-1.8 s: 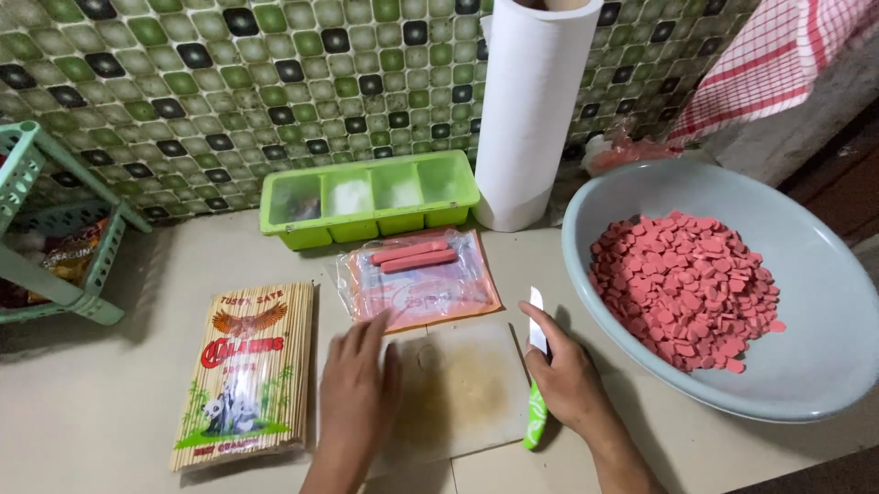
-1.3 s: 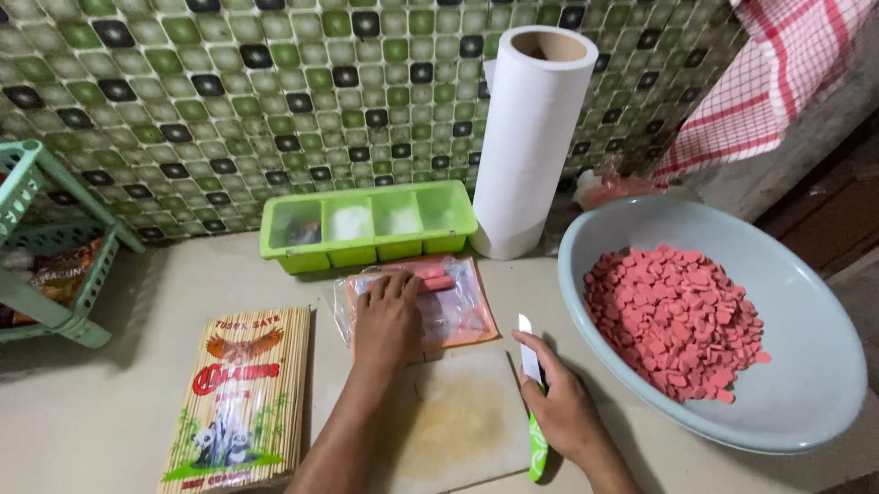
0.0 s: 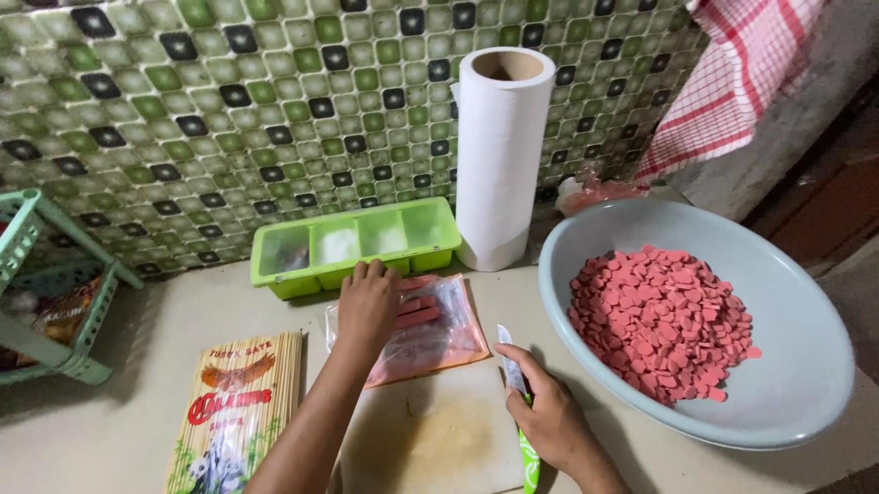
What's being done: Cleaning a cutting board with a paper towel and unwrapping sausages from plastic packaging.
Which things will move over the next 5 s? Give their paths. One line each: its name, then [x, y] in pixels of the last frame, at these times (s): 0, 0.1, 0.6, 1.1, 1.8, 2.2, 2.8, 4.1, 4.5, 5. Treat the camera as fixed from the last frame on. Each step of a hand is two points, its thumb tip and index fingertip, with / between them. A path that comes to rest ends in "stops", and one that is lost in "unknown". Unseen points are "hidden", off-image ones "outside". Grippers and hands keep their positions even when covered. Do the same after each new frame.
green-handled knife: [522, 416] [520, 412] [523, 412] [524, 412] [530, 399] stops
pink sausage stick: [408, 284] [408, 280] [495, 274] [514, 287] [506, 285] [497, 296] [515, 299] [533, 299] [532, 299] [513, 282]
left hand: [384, 289]/[391, 284] [381, 288]/[392, 275] [483, 282]/[484, 267] [480, 344]/[504, 284] [484, 312]/[496, 284] [479, 311]/[485, 290] [498, 306]/[501, 299] [514, 313]/[518, 302] [514, 310]/[514, 302] [504, 288]/[514, 276]
right hand: [513, 392]/[495, 347] [511, 392]/[495, 347] [514, 392]/[496, 350] [516, 392]/[498, 349] [525, 377]/[515, 335] [525, 372]/[520, 329] stops

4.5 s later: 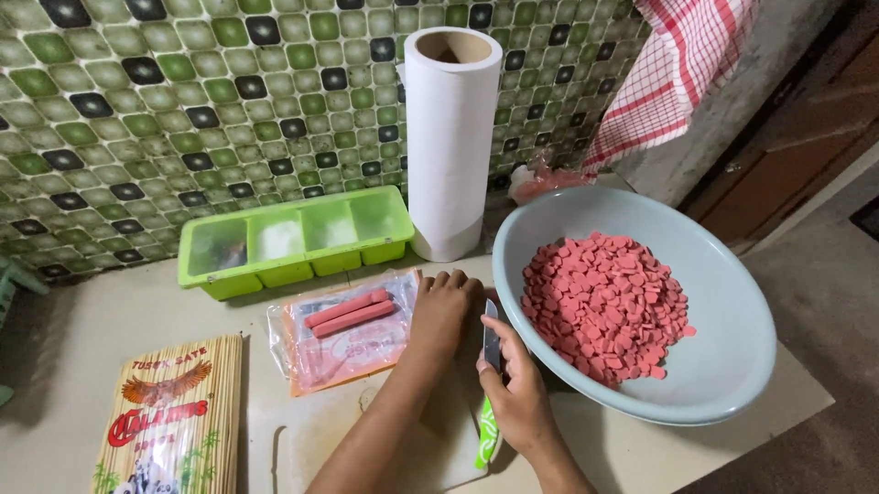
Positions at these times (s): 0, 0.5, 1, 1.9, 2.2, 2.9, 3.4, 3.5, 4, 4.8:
green-handled knife: [489, 386] [489, 388] [492, 387] [492, 391] [483, 406] [492, 379] [468, 424] [456, 441] [457, 449] [451, 454]
pink sausage stick: [486, 291] [467, 275] [466, 269] [459, 281] [461, 296] [415, 330] [406, 417] [403, 416] [400, 471] [396, 450]
left hand: [469, 301]/[470, 293] [458, 279]/[469, 267] [456, 278]/[465, 289] [454, 308]/[454, 271] [441, 324]/[441, 261] [409, 352]/[383, 296] [412, 442]/[418, 402] [409, 426]/[409, 425] outside [391, 472]/[381, 442]
right hand: [484, 364]/[479, 320] [483, 363]/[480, 321] [485, 363]/[482, 320] [493, 371]/[476, 322] [473, 373]/[449, 301] [485, 357]/[472, 304] [430, 379]/[432, 389] [415, 399]/[418, 416] [428, 417]/[422, 429] [419, 418]/[420, 428]

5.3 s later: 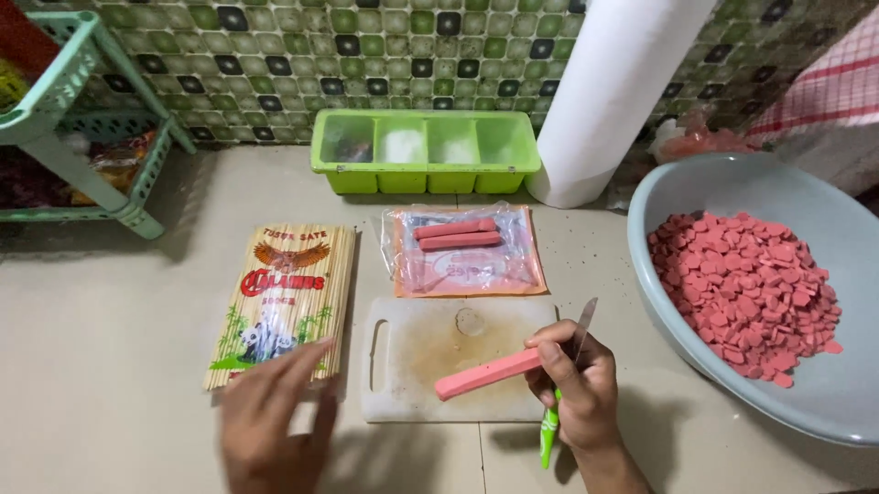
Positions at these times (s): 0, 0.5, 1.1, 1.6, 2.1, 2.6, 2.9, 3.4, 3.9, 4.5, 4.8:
green-handled knife: [563, 386] [556, 389] [562, 391] [558, 396] [567, 387] [563, 392] [600, 381] [548, 441] [617, 424] [582, 441] [634, 436]
pink sausage stick: [494, 372] [492, 380] [492, 377] [488, 384] [496, 362] [466, 364] [457, 355] [484, 338] [558, 357] [568, 370] [542, 358]
left hand: [331, 376]/[325, 345] [478, 408]/[471, 374] [467, 420]/[452, 350] [432, 401]/[445, 386] [354, 393]/[354, 383] [446, 396]/[455, 373] [434, 386]/[453, 389] [478, 379]/[477, 348] [543, 390]/[535, 359] [550, 396]/[541, 366] [539, 395]/[520, 363]
right hand: [544, 345]/[532, 356] [531, 354]/[520, 360] [545, 355]/[528, 354] [539, 361]/[523, 355] [550, 347]/[535, 349] [531, 368]/[531, 334] [571, 356]/[591, 324] [512, 414]/[518, 373] [604, 371]/[593, 392] [559, 394]/[559, 411] [609, 392]/[613, 367]

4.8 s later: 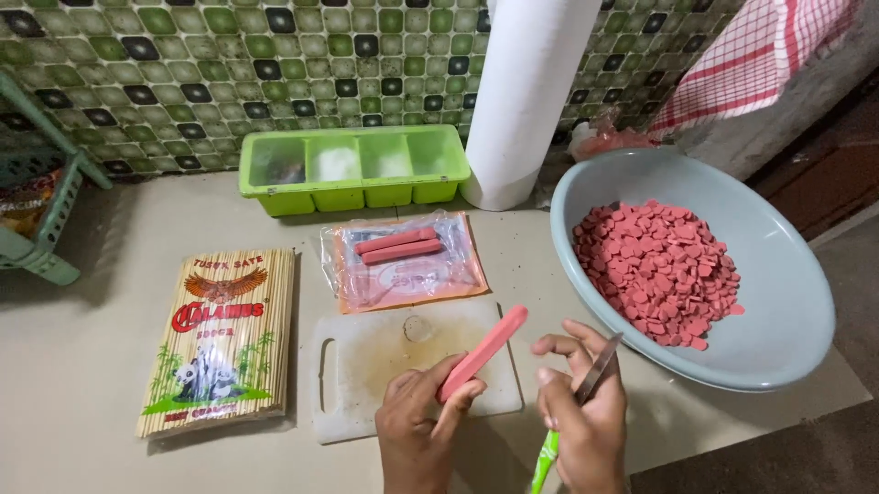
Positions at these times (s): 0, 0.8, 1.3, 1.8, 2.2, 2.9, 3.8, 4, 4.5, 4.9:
green-handled knife: [571, 413] [630, 454] [578, 423] [456, 420] [471, 386] [391, 416] [481, 371] [455, 343] [465, 359] [459, 330]
pink sausage stick: [482, 353] [509, 364] [485, 368] [328, 345] [314, 359] [310, 366] [347, 363] [375, 344] [398, 344] [392, 347]
left hand: [482, 388]/[463, 360] [495, 389]/[481, 356] [470, 391]/[466, 366] [294, 379]/[322, 361] [287, 391]/[316, 373] [304, 402]/[311, 371] [344, 393]/[346, 354] [372, 378]/[368, 335] [394, 389]/[385, 336] [404, 328]/[370, 320]
right hand: [545, 375]/[548, 352] [617, 423]/[590, 391] [545, 375]/[530, 377] [449, 370]/[405, 356] [486, 330]/[456, 308] [401, 364]/[368, 345] [474, 322]/[462, 299] [438, 327]/[433, 287] [436, 340]/[428, 299] [461, 325]/[449, 280]

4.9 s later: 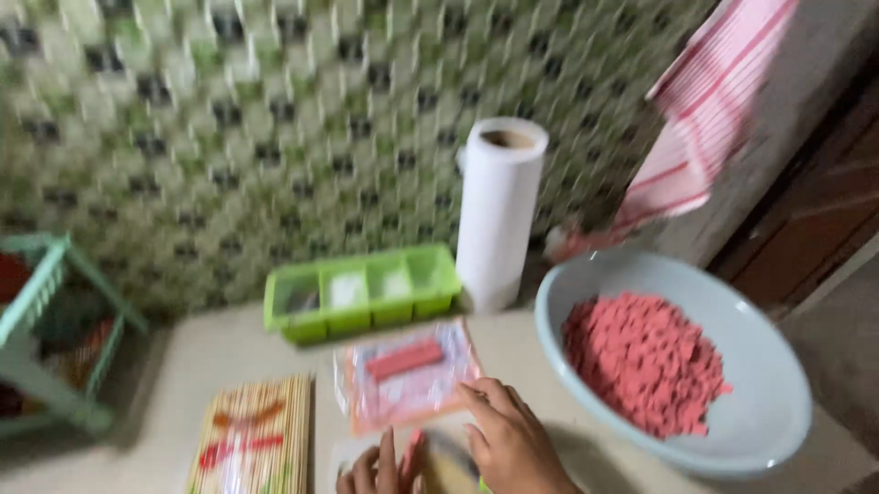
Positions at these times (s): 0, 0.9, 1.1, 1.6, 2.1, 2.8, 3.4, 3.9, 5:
pink sausage stick: [411, 460] hidden hidden hidden hidden hidden [475, 410] stops
white paper towel roll: [497, 215] [519, 220] [524, 226] [523, 233] [518, 230] [516, 231] [516, 212] [508, 209] [509, 202]
white paper towel sheet: hidden hidden hidden hidden hidden [570, 234] [560, 248] [547, 243] [528, 253]
left hand: [420, 439]/[388, 433] [522, 221]/[532, 159] [526, 238]/[519, 196] [510, 247]/[504, 207] [502, 237]/[498, 197] [500, 243]/[487, 207] [534, 205]/[514, 177] [530, 197]/[517, 172] [530, 193]/[531, 158]
right hand: [474, 431]/[458, 387] [555, 182]/[530, 170] [588, 136]/[560, 113] [546, 147]/[508, 151] [546, 231]/[546, 226] [568, 195]/[570, 151] [557, 239]/[577, 213] [581, 216]/[585, 233] [586, 227]/[556, 233]

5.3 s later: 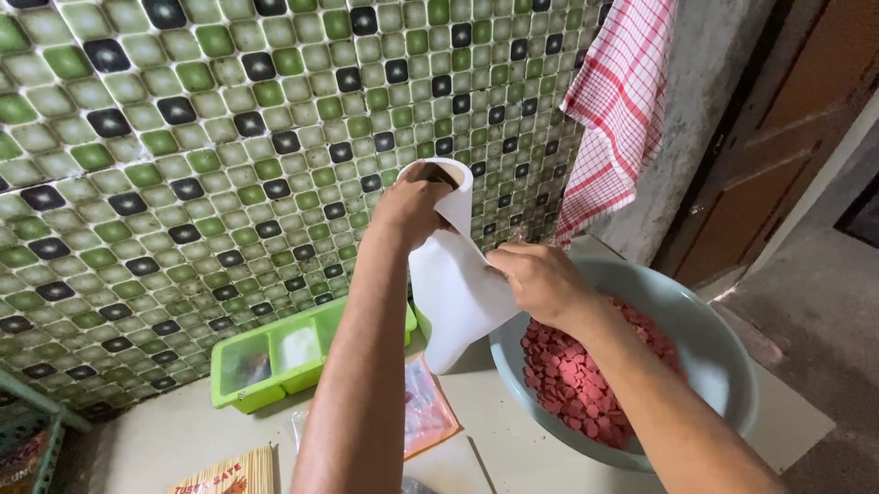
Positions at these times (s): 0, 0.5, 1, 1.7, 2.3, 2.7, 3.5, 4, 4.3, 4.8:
white paper towel roll: [439, 242] [427, 240] [425, 242] [428, 240] [431, 237] [429, 240] [419, 259] stops
white paper towel sheet: [459, 295] [469, 279] [490, 269] [476, 324] [490, 393] [514, 414] [419, 482] outside [392, 468] [511, 461]
left hand: [455, 230]/[453, 193] [429, 230]/[428, 192] [409, 212]/[411, 185] [393, 204]/[405, 182] [388, 193]/[401, 179] [388, 199]/[407, 168] outside/[384, 434] [374, 488]/[361, 452] [394, 493]/[389, 445] outside
right hand: [512, 261]/[489, 275] [521, 251]/[499, 251] [563, 220]/[538, 214] [490, 300]/[513, 321] [537, 386]/[565, 413] [586, 408]/[569, 405] [517, 391]/[474, 377] [466, 468]/[490, 430] outside/[427, 448] [546, 493]/[557, 459]

